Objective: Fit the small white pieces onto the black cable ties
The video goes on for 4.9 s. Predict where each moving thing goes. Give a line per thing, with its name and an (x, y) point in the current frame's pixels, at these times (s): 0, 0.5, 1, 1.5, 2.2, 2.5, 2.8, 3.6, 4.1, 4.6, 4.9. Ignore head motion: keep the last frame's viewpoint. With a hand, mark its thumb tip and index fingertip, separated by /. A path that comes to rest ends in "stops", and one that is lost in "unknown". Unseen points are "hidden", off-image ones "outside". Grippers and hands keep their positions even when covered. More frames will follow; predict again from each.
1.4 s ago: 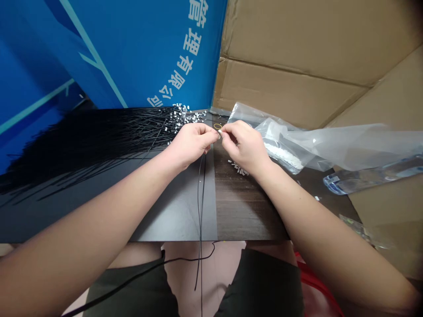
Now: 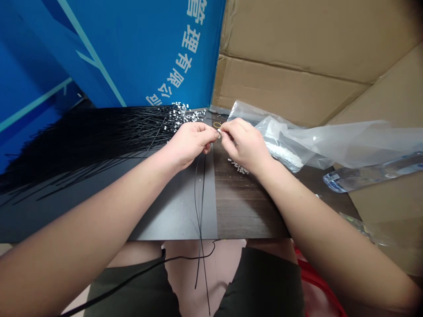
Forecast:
black cable tie: (198, 216) (197, 214) (200, 215) (198, 215) (198, 215) (197, 215) (196, 214) (195, 211) (132, 156) hidden hidden
small white plastic piece: (219, 133) (219, 133) (219, 132) (219, 131) (218, 132) (218, 132) (218, 131) (220, 131) (165, 73) hidden hidden
left hand: (219, 137)/(215, 141) (219, 137)/(215, 142) (218, 137)/(215, 141) (220, 136)/(214, 141) (219, 138)/(213, 142) (218, 139)/(213, 141) (221, 138)/(213, 141) (224, 135)/(218, 139) (155, 48)/(151, 72) (197, 122)/(197, 123) (207, 134)/(206, 138)
right hand: (224, 133)/(219, 136) (224, 134)/(217, 136) (223, 133)/(217, 135) (223, 134)/(217, 135) (223, 134)/(217, 136) (224, 134)/(217, 136) (224, 133)/(216, 136) (223, 127)/(220, 132) (254, 105)/(248, 122) (236, 128)/(234, 132) (228, 142)/(231, 146)

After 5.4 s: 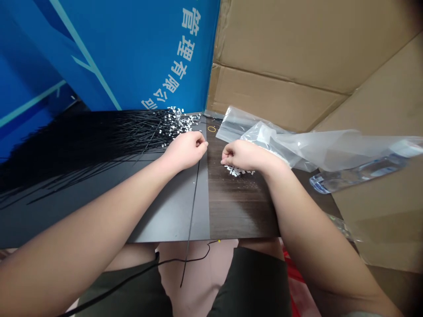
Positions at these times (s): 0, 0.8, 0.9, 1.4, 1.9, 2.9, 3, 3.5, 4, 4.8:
black cable tie: (192, 215) (192, 215) (192, 215) (193, 213) (230, 198) (240, 203) (243, 200) (249, 201) stops
small white plastic piece: hidden (211, 129) (209, 128) (190, 120) (190, 119) (206, 130) (207, 135) (210, 134) (207, 134) (212, 134)
left hand: (207, 145)/(204, 150) (216, 130)/(213, 135) (215, 129)/(211, 133) (191, 118)/(190, 123) (189, 119)/(189, 123) (207, 130)/(203, 136) (209, 134)/(205, 139) (215, 132)/(209, 141) (213, 130)/(204, 142) (218, 135)/(209, 142)
right hand: (225, 164)/(227, 165) (211, 130)/(214, 132) (209, 130)/(211, 131) (199, 140)/(206, 141) (199, 133)/(202, 138) (210, 132)/(215, 134) (210, 130)/(216, 134) (205, 136)/(213, 137) (206, 136)/(209, 133) (211, 136)/(215, 135)

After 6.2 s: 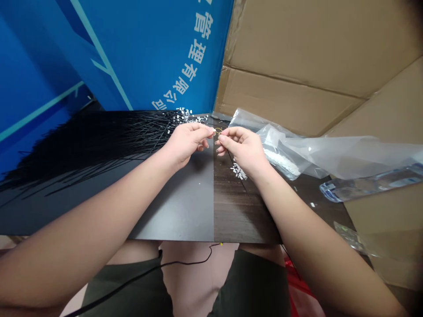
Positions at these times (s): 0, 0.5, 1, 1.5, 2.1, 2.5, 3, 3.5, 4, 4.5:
black cable tie: (256, 208) (253, 208) (254, 208) (253, 207) (253, 206) (249, 206) (247, 209) (247, 210) (247, 209) (243, 209)
right hand: (216, 137)/(221, 137) (212, 141)/(216, 143) (211, 138)/(217, 143) (211, 138)/(216, 145) (214, 141)/(217, 144) (215, 140)/(219, 144) (216, 141)/(220, 145) (214, 141)/(219, 143) (216, 140)/(218, 143) (220, 134)/(219, 132)

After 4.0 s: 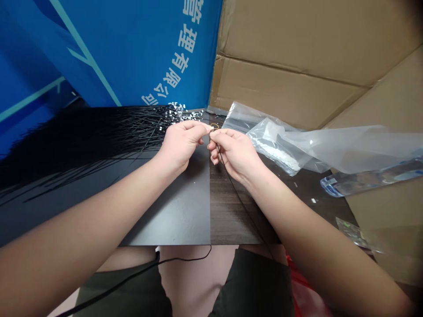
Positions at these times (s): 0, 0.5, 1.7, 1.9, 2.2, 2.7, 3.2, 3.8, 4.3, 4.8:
black cable tie: (245, 210) (241, 209) (222, 213) (222, 213) (216, 214) (200, 218) (190, 219) stops
left hand: (210, 132)/(210, 132) (210, 132)/(209, 134) (214, 135)/(212, 140) (212, 136)/(212, 142) (212, 138)/(211, 143) (212, 139)/(210, 144) (210, 139)/(206, 145) (212, 140)/(209, 142) stops
right hand: (210, 136)/(212, 139) (215, 129)/(213, 127) (220, 130)/(217, 134) stops

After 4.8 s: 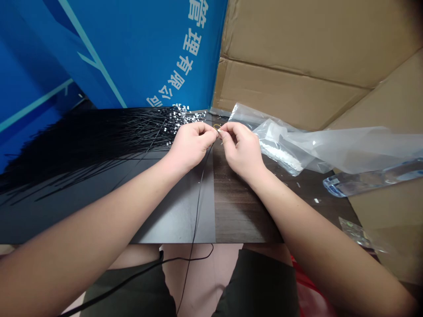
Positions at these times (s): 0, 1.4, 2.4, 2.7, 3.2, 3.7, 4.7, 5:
black cable tie: (196, 217) (195, 218) (193, 220) (192, 220) (188, 219) stops

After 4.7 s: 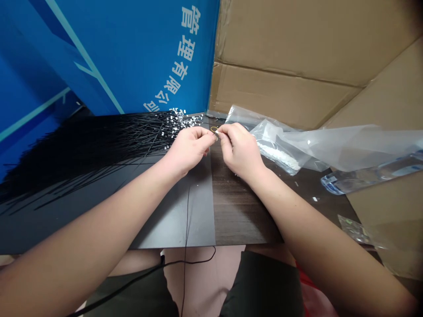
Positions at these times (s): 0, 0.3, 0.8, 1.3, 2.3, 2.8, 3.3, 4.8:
black cable tie: (187, 221) (187, 222) (186, 221) (182, 229) (124, 179) (124, 179) hidden hidden
black cable tie: hidden hidden hidden hidden (217, 114) (220, 102) (288, 150) (225, 189)
left hand: (218, 138)/(212, 147) (216, 140)/(213, 146) (216, 140)/(212, 147) (222, 139)/(214, 149) (230, 158)/(228, 164) (214, 136)/(218, 141) (196, 109)/(198, 118) (239, 141)/(236, 150)
right hand: (221, 135)/(217, 138) (221, 136)/(217, 139) (221, 137)/(214, 140) (226, 129)/(223, 127) (206, 122)/(205, 120) (212, 61)/(209, 65) outside (232, 113)/(236, 121)

